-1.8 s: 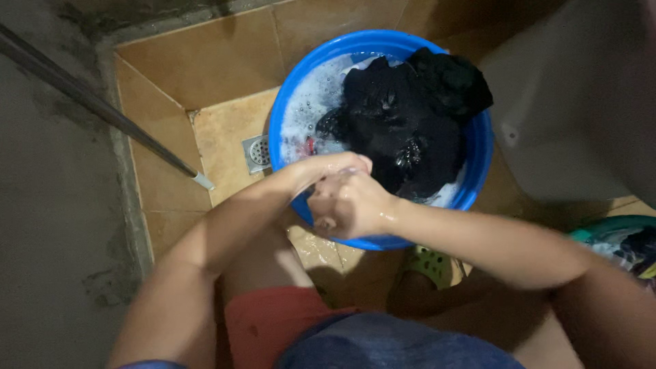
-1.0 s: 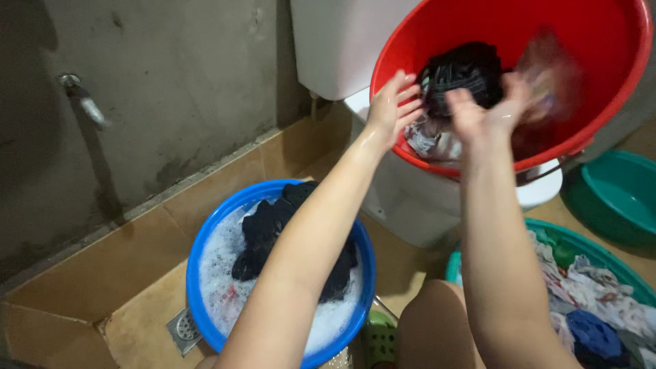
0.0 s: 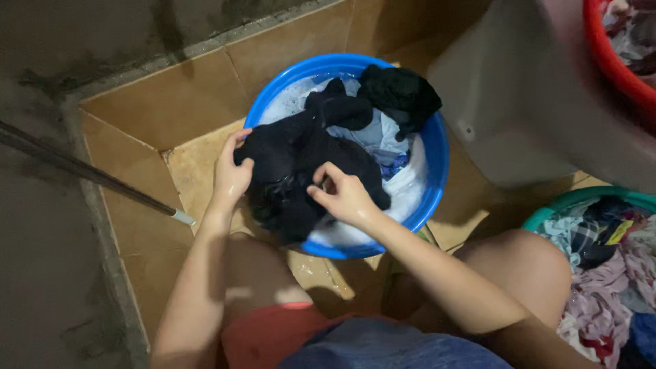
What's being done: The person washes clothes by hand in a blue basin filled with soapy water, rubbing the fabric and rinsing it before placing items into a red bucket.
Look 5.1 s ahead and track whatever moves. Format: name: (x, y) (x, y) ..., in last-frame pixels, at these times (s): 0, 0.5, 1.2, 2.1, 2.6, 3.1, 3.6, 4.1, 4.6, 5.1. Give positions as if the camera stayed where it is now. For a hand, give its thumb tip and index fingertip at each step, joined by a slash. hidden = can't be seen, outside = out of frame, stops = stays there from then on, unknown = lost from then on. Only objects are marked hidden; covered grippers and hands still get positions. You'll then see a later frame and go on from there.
large black garment: (302, 169) (304, 167) (308, 158) (320, 133) (307, 140) hidden (255, 102) (292, 130) (272, 126) outside
left hand: (248, 162)/(249, 134) (285, 209)/(243, 183) (293, 184)/(277, 161) (316, 188)/(302, 173) (298, 174)/(293, 169) (264, 35)/outside (312, 211)/(302, 177) (307, 180)/(299, 178) (290, 175)/(288, 164) (277, 221)/(252, 210)
right hand: (321, 185)/(329, 183) (304, 240)/(299, 204) (333, 169)/(338, 159) (321, 196)/(316, 186) (315, 170)/(310, 162) outside (345, 126)/(340, 114) (302, 172)/(294, 159) (303, 162)/(299, 147) (460, 139)/(446, 117)

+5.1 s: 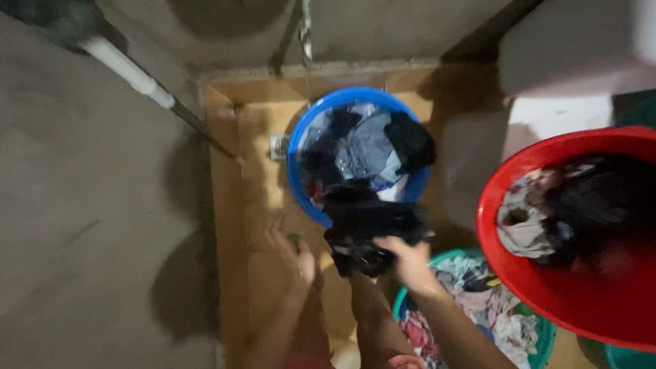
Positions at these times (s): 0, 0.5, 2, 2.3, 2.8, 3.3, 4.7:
large black garment: (369, 228) (422, 264) (345, 247) (383, 257) (399, 268) (352, 240) (522, 262)
left hand: (304, 231)/(296, 223) (396, 209)/(397, 207) (348, 186)/(345, 177) (348, 190)/(355, 170) (466, 302)/(479, 288) (285, 260)/(277, 250) (466, 227)/(462, 202)
right hand: (379, 242)/(381, 231) (527, 310)/(505, 289) (388, 265)/(386, 232) (412, 296)/(406, 273) (443, 262)/(397, 240) (416, 204)/(391, 179) outside

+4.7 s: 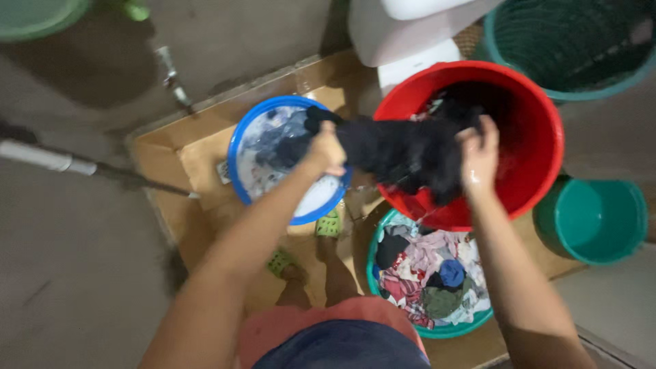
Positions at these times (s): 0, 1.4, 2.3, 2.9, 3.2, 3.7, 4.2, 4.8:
large black garment: (405, 154) (422, 146) stops
gray-blue garment: (282, 141) (267, 130) (280, 141) (273, 141) (266, 160) (267, 164) (275, 148) (262, 147)
left hand: (347, 144)/(342, 127) (281, 193)/(269, 183) (294, 180)/(281, 158) (275, 169)/(273, 160) (249, 171)/(249, 161) (243, 164)/(243, 156) (267, 156)/(266, 147) (257, 148)/(255, 140)
right hand: (468, 134)/(481, 116) (276, 159)/(278, 150) (288, 164)/(284, 147) (283, 169)/(285, 153) (285, 177)/(292, 161) (284, 154)/(285, 139) (284, 162)/(289, 152) (274, 168)/(278, 143)

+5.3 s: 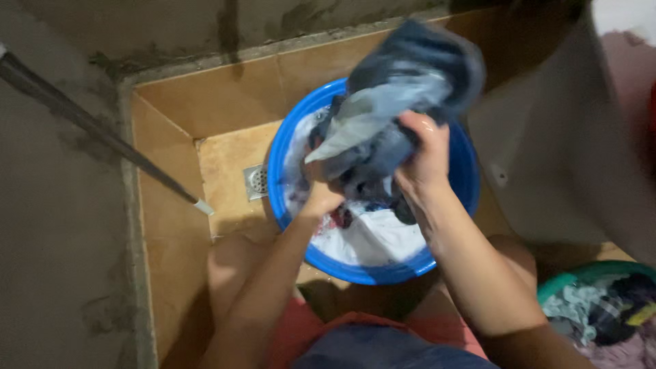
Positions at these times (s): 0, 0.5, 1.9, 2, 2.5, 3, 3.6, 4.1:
gray-blue garment: (390, 113) (396, 173) (368, 228) (369, 226) (485, 125) outside outside hidden
small dark green garment: (415, 151) (415, 151) (415, 151) (415, 151) (415, 151) (415, 151) (415, 151) (388, 181)
left hand: (354, 182)/(331, 149) (371, 158)/(377, 153) (401, 201)/(394, 200) (402, 206)/(392, 204) (410, 56)/(429, 109) outside (438, 71)/(443, 70) (361, 168)/(366, 163)
right hand: (407, 116)/(407, 101) (429, 172)/(397, 167) (360, 287)/(344, 248) (355, 285)/(341, 250) (551, 110)/(533, 104) outside (493, 114)/(487, 101) (400, 162)/(396, 154)

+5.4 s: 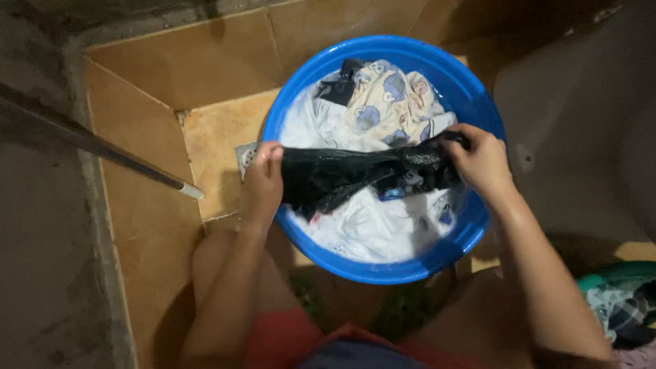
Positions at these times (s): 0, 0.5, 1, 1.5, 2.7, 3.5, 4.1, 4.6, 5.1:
small dark green garment: (361, 172) (341, 174) (342, 161) (337, 167) (417, 156) (410, 162) (355, 240) outside outside
left hand: (272, 150)/(278, 148) (326, 180)/(330, 168) (255, 161)/(275, 159) (325, 181)/(330, 160) (413, 149)/(409, 113) (395, 132)/(405, 130) (411, 191)/(404, 187) outside/(648, 35) outside
right hand: (444, 139)/(444, 130) (349, 194)/(362, 176) (419, 147)/(418, 142) (345, 189)/(347, 178) (463, 169)/(427, 169) (460, 144)/(441, 143) (370, 283)/(355, 258) outside outside

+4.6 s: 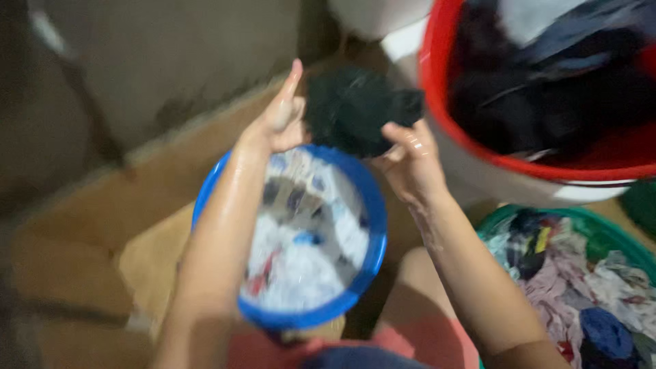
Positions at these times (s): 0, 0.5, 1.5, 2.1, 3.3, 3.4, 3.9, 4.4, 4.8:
small dark green garment: (359, 111) outside hidden hidden hidden hidden hidden hidden hidden
cream garment with blue print: (299, 182) (299, 182) (285, 186) (263, 202) (271, 223) (276, 230) (263, 204) (264, 203) (275, 228)
left hand: (295, 64)/(347, 102) (600, 22)/(605, 27) (277, 209)/(269, 203) (255, 239)/(241, 220) (271, 245)/(256, 230) (271, 248)/(259, 239) (253, 212)/(251, 201) (232, 203)/(217, 182) (279, 247)/(266, 235)
right hand: (392, 132)/(392, 105) outside/(634, 58) (290, 233)/(281, 222) (264, 232)/(258, 214) (280, 253)/(274, 236) (282, 247)/(277, 234) (260, 239)/(262, 210) (277, 183)/(274, 176) (283, 242)/(282, 226)

